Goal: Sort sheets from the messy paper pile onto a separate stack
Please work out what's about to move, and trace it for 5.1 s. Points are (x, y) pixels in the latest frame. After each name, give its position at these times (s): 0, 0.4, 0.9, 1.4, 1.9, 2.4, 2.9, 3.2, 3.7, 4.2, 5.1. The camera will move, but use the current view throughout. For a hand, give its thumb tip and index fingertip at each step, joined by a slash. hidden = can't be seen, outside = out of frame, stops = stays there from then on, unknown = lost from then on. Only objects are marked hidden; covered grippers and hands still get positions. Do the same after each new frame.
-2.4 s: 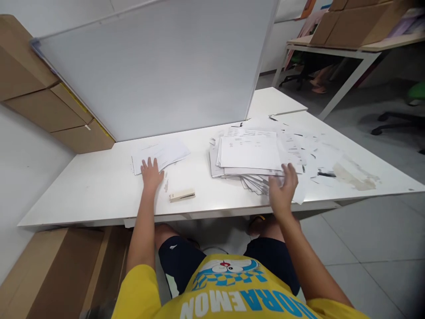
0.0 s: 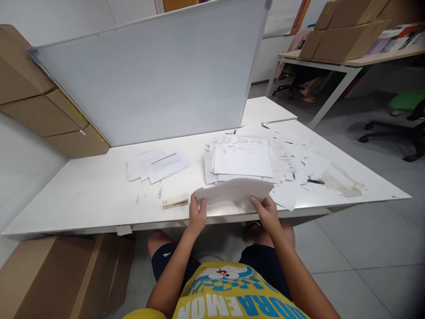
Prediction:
white paper set with a few text lines: (234, 190) (228, 210) (222, 208) (218, 206) (217, 208) (220, 209) (212, 211) (211, 209) (215, 204) (240, 169) (240, 167)
left hand: (203, 198)/(201, 190) (198, 204)/(193, 191) (178, 202)/(181, 196) (185, 201)/(185, 189) (185, 201)/(186, 190) (185, 201)/(186, 190) (185, 201)/(186, 190) (184, 200)/(187, 192) (183, 202)/(184, 189) (174, 202)/(177, 189) (150, 183)/(152, 173)
right hand: (251, 195)/(252, 193) (248, 209)/(247, 210) (242, 207)/(242, 209) (237, 205)/(236, 205) (236, 206)/(236, 208) (238, 206)/(234, 207) (230, 209)/(230, 211) (229, 207)/(229, 210) (236, 199)/(238, 205) (255, 173)/(265, 161) (237, 198)/(239, 184)

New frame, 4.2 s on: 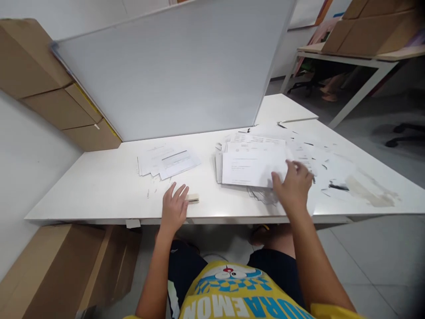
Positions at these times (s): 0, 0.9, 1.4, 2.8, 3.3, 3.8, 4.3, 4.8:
printed form set with a dark bar: (177, 162) (178, 158) (229, 213) (242, 200) (242, 195) (242, 199) (226, 211) (219, 209)
left hand: (184, 199)/(187, 185) (159, 179)/(162, 169) (194, 228)/(212, 214) (211, 202)/(208, 193) (213, 201)/(207, 192) (211, 203)/(206, 195) (189, 199)/(187, 190) (190, 196)/(191, 184)
right hand: (271, 173)/(282, 161) (250, 199)/(252, 184) (263, 196)/(241, 195) (265, 201)/(260, 196) (271, 198)/(268, 191) (271, 202)/(266, 195) (254, 215)/(247, 207) (244, 214)/(238, 205)

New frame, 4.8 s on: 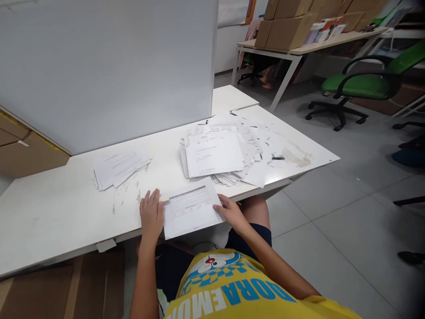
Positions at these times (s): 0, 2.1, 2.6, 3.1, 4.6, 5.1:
printed form set with a dark bar: (191, 207) (217, 147) stops
white paper set with paragraphs: (125, 167) (133, 169) (132, 167) (180, 179) (201, 173) (200, 190)
left hand: (160, 202)/(161, 190) (127, 187)/(129, 186) (111, 189)/(115, 187) (184, 195)/(184, 196) (179, 184)/(171, 176) (168, 191)/(164, 182)

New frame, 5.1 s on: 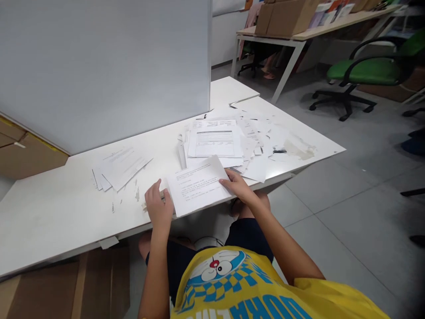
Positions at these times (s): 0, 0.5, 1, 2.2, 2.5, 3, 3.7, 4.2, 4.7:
white paper set with paragraphs: (198, 186) (194, 194) (194, 195) (214, 151) stops
white paper set with a faint table: (126, 167) (126, 167) (126, 167) (126, 167) (126, 167) (126, 167) (128, 161) stops
left hand: (165, 189)/(162, 179) (163, 193)/(164, 185) (167, 193)/(164, 183) (164, 195)/(162, 185) (156, 195)/(156, 184) (123, 176)/(114, 171) (124, 176)/(110, 170) (124, 176)/(109, 171) (128, 177)/(119, 170)
right hand: (220, 179)/(215, 172) (213, 187)/(209, 180) (214, 187)/(210, 182) (235, 154)/(234, 147) (238, 152)/(245, 137) (221, 194)/(217, 181) (220, 195)/(214, 184) stops

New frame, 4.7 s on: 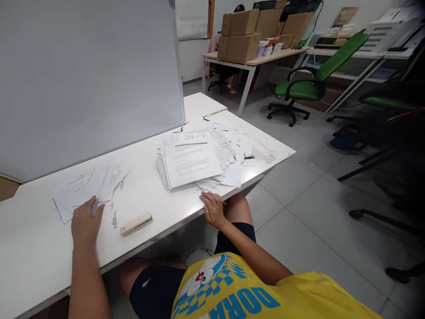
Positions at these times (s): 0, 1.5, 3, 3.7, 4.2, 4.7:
white paper set with a faint table: (106, 184) (121, 206) (168, 239) (177, 235) (178, 232) (187, 212)
left hand: (103, 203)/(92, 196) (98, 224)/(101, 225) (167, 269)/(177, 261) (168, 261)/(167, 253) unknown
right hand: (205, 206)/(199, 196) (191, 223)/(183, 216) (189, 215)/(178, 217) (192, 221)/(187, 212) (198, 219)/(194, 209) (214, 200)/(213, 191)

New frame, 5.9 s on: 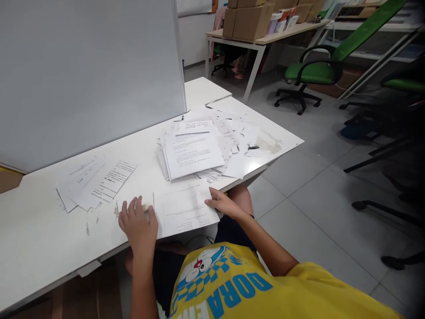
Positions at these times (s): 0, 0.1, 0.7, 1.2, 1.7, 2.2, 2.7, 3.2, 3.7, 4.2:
white paper set with a faint table: (186, 208) (186, 209) (183, 214) (184, 207) (180, 208) (178, 209) (177, 210) (185, 192) (195, 129) (197, 131)
left hand: (150, 207)/(142, 198) (151, 206)/(145, 196) (151, 207)/(147, 197) (153, 206)/(149, 200) (154, 206)/(149, 200) (152, 206)/(148, 198) (152, 206)/(148, 196) (149, 206)/(143, 194) (148, 206)/(146, 197) (124, 209)/(121, 200)
right hand: (204, 201)/(198, 193) (205, 201)/(198, 194) (203, 201)/(193, 190) (205, 197)/(195, 184) (202, 199)/(194, 189) (198, 200)/(189, 188) (197, 200)/(188, 192) (209, 176)/(201, 173) (214, 127)/(213, 119) (209, 200)/(201, 190)

